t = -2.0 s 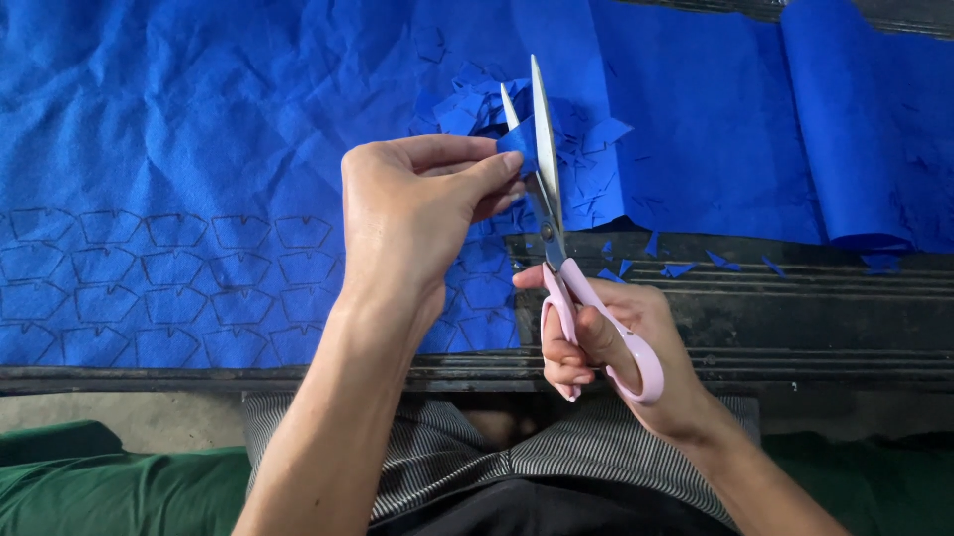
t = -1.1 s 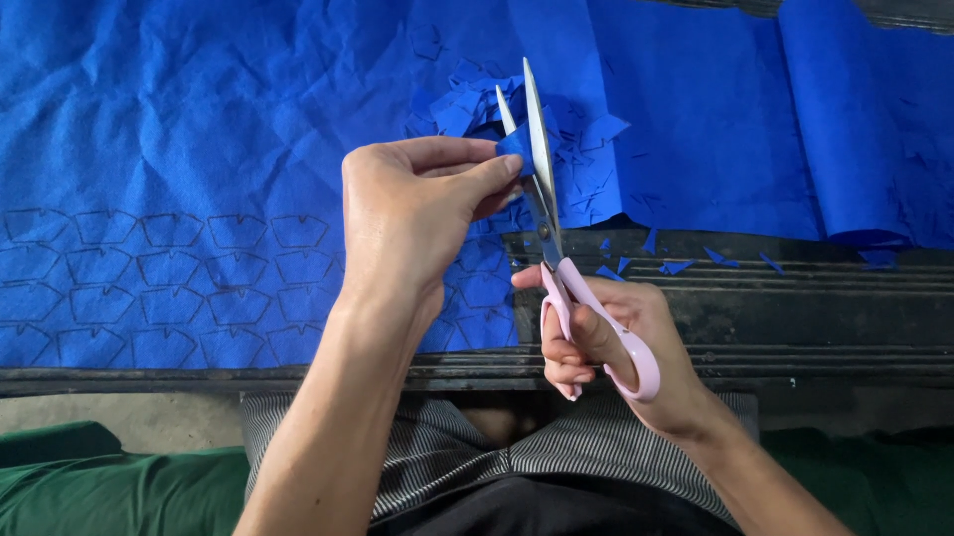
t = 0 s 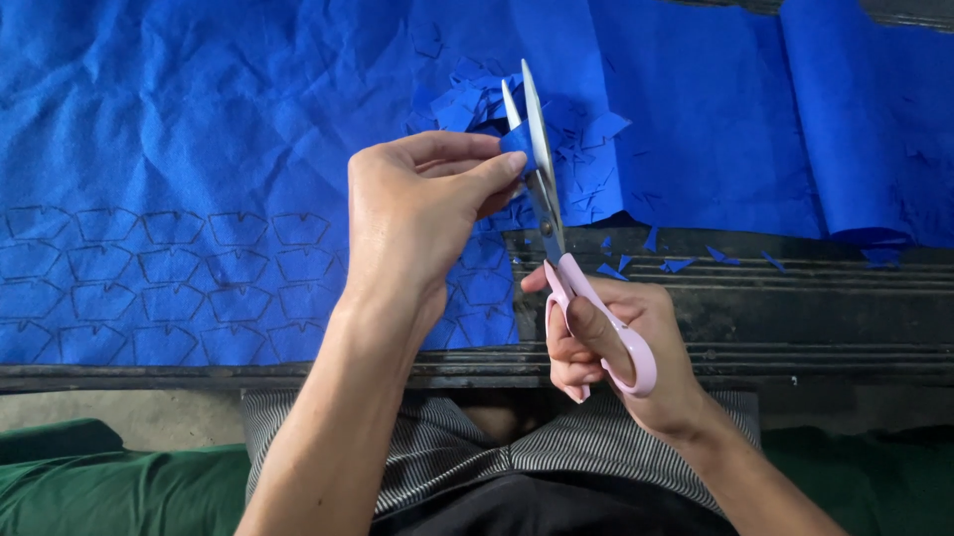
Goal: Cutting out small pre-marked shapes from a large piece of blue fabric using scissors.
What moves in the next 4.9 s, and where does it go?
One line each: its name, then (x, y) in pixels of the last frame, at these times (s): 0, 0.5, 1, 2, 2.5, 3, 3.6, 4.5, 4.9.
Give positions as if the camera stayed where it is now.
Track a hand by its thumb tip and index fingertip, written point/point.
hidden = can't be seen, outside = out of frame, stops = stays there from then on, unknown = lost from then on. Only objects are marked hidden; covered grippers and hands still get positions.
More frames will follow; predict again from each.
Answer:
pink-handled scissors: (549, 228) (546, 233) (543, 236) (542, 236) (541, 234) (542, 234) (646, 68) (565, 203) (563, 202)
small blue fabric shape: (517, 147) (502, 126) (515, 149) (514, 149) (520, 151) (523, 145) (546, 153) (518, 108) (518, 107)
left hand: (527, 156)/(511, 150) (484, 133)/(490, 129) (507, 150)/(509, 144) (508, 153)/(508, 149) (507, 150)/(506, 144) (504, 146)/(498, 134) (519, 148)/(526, 145) (532, 117)/(514, 110) (537, 110)/(524, 130)
right hand: (566, 303)/(522, 294) (575, 305)/(515, 292) (571, 309)/(511, 293) (566, 307)/(520, 301) (575, 310)/(521, 302) (576, 310)/(518, 300) (573, 162)/(590, 115) (591, 281)/(519, 244) (588, 285)/(520, 245)

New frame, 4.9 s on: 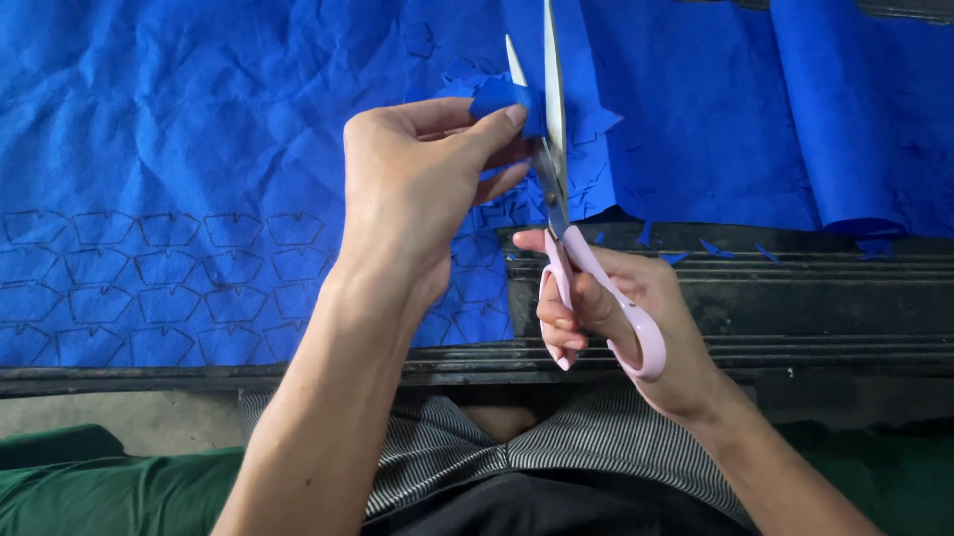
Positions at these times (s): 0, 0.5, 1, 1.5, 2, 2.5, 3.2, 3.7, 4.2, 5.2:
pink-handled scissors: (553, 199) (553, 197) (555, 201) (556, 204) (558, 205) (554, 207) (601, 193) (596, 198) (585, 205) (553, 147)
small blue fabric shape: (507, 106) (506, 107) (510, 113) (510, 112) (512, 115) (506, 118) (452, 110) (450, 110) (450, 110) hidden
left hand: (526, 108)/(513, 129) (527, 110)/(513, 136) (530, 116)/(516, 149) (528, 116)/(521, 147) (529, 117)/(528, 136) (524, 121)/(520, 147) (464, 129)/(471, 136) (450, 164)/(463, 157) (472, 274)/(468, 240) (473, 206)/(471, 187)
right hand: (577, 281)/(513, 243) (581, 272)/(511, 243) (585, 273)/(517, 252) (581, 278)/(530, 268) (578, 280)/(534, 270) (565, 284)/(530, 279) (599, 258)/(568, 255) (574, 266)/(565, 258) (565, 273)/(559, 264) (519, 209)/(512, 201)

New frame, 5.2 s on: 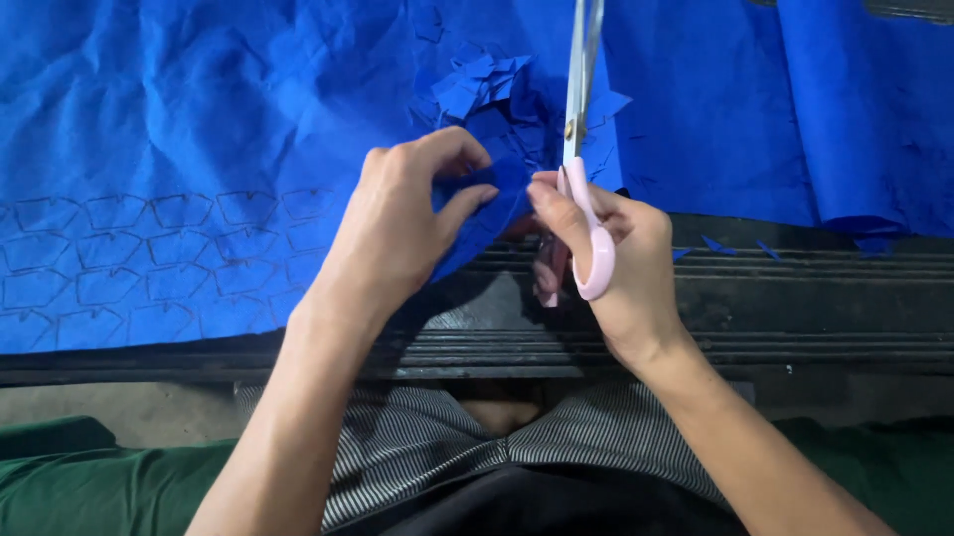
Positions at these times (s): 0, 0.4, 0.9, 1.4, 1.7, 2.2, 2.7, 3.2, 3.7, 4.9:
pink-handled scissors: (574, 131) (559, 138) (560, 142) (560, 145) (566, 153) (570, 245) (518, 258) (515, 257) (518, 259) (527, 269)
left hand: (492, 190)/(490, 171) (480, 198)/(461, 173) (439, 182)/(416, 202) (460, 235)/(394, 243) (453, 227)/(408, 245) (412, 160)/(418, 161) (434, 187)/(410, 213) (441, 189)/(422, 210) (441, 186)/(429, 205) (442, 205)/(440, 211)
right hand: (538, 194)/(529, 185) (524, 229)/(535, 189) (522, 237)/(545, 188) (526, 231)/(543, 185) (531, 245)/(553, 194) (586, 325)/(559, 293) (541, 338)/(508, 320) (561, 332)/(507, 320) (561, 335)/(512, 322) (576, 329)/(537, 331)

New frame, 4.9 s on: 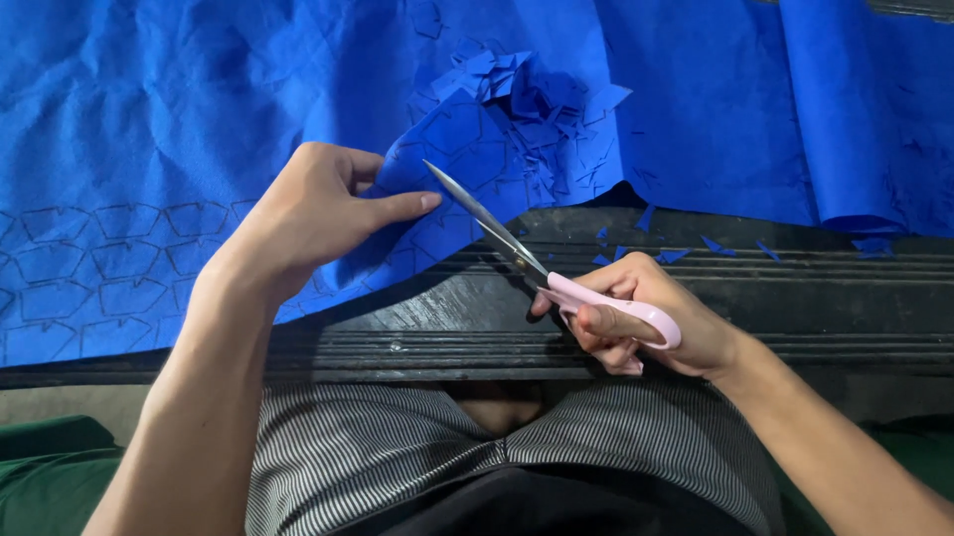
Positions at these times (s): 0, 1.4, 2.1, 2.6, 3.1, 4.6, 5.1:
left hand: (438, 200)/(436, 206) (429, 185)/(430, 190) (431, 166)/(424, 196) (427, 170)/(432, 183) (437, 176)/(446, 197) (425, 177)/(450, 186) (432, 178)/(440, 198)
right hand: (577, 316)/(536, 319) (549, 316)/(512, 317) (539, 323)/(515, 323) (535, 332)/(514, 327) (555, 328)/(515, 321) (567, 326)/(511, 322) (541, 331)/(501, 314)

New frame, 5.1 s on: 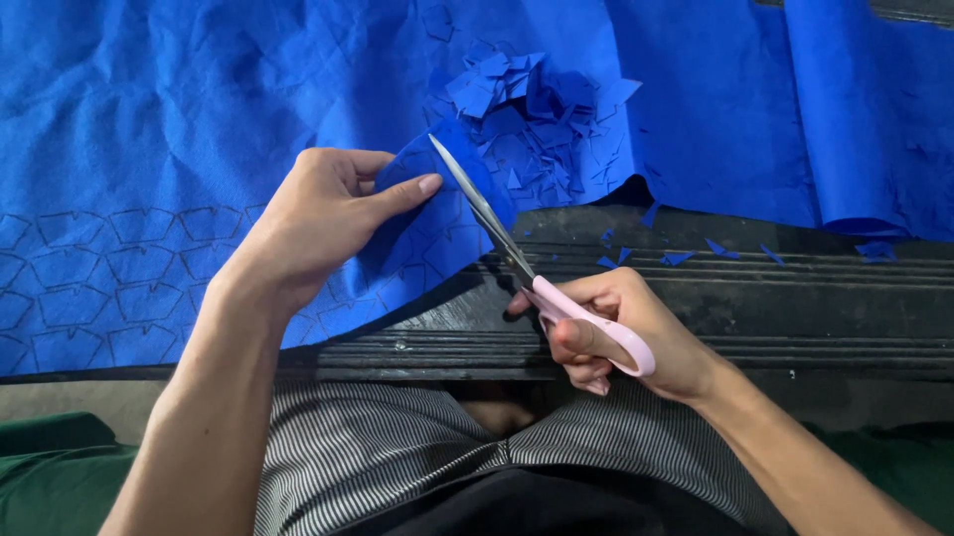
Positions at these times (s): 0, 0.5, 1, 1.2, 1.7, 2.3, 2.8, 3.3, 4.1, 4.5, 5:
pink-handled scissors: (516, 258) (510, 253) (511, 252) (510, 254) (514, 249) (507, 243) (507, 244) (506, 242) (534, 218) (549, 198) (619, 127)
left hand: (439, 179)/(447, 199) (448, 194)/(456, 206) (442, 186)/(449, 224) (441, 183)/(460, 212) (443, 182)/(456, 213) (444, 184)/(447, 224) (443, 184)/(450, 221) (443, 189)/(453, 228) (466, 191)/(453, 240) (483, 212)/(434, 190) (476, 216)/(455, 195)
right hand: (551, 331)/(509, 314) (552, 322)/(506, 309) (545, 319)/(518, 318) (539, 320)/(518, 319) (556, 322)/(514, 312) (543, 311)/(510, 307) (534, 311)/(514, 308) (534, 311)/(515, 305) (560, 295)/(537, 282) (565, 271)/(546, 262) (575, 215)/(596, 172)

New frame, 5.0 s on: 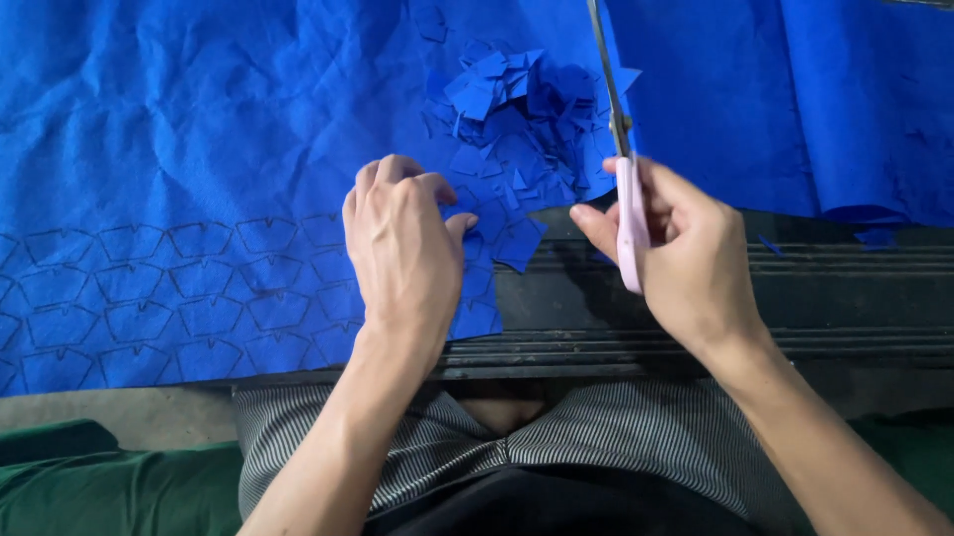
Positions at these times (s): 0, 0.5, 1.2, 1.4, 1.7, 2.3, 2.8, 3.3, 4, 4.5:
pink-handled scissors: (620, 125) (576, 91) (598, 125) (600, 125) (662, 72) (633, 60) (658, 55) (648, 58) (621, 22) outside
large blue fabric sheet with marked outlines: (304, 182) (304, 182) (303, 151) (293, 151) (286, 154) (282, 160) (278, 161) (273, 145) stops
blue fabric strip with marked outlines: (504, 237) (504, 237) (504, 237) (504, 237) (504, 237) (504, 237) (504, 237) (504, 213) (563, 134) (510, 120)
left hand: (475, 223)/(454, 202) (466, 217)/(456, 205) (475, 205)/(456, 204) (473, 208)/(458, 207) (468, 208)/(454, 211) (469, 209)/(453, 213) (472, 204)/(457, 211) (479, 197)/(464, 203) (517, 99)/(499, 91) (495, 93)/(384, 65)
right hand: (577, 218)/(598, 173) (546, 167)/(612, 92) (559, 195)/(627, 129) (558, 196)/(625, 126) (594, 147)/(679, 86) (576, 125)/(656, 71) (592, 126)/(675, 75) (578, 132)/(669, 78) (580, 130)/(621, 79) (561, 111)/(581, 60)

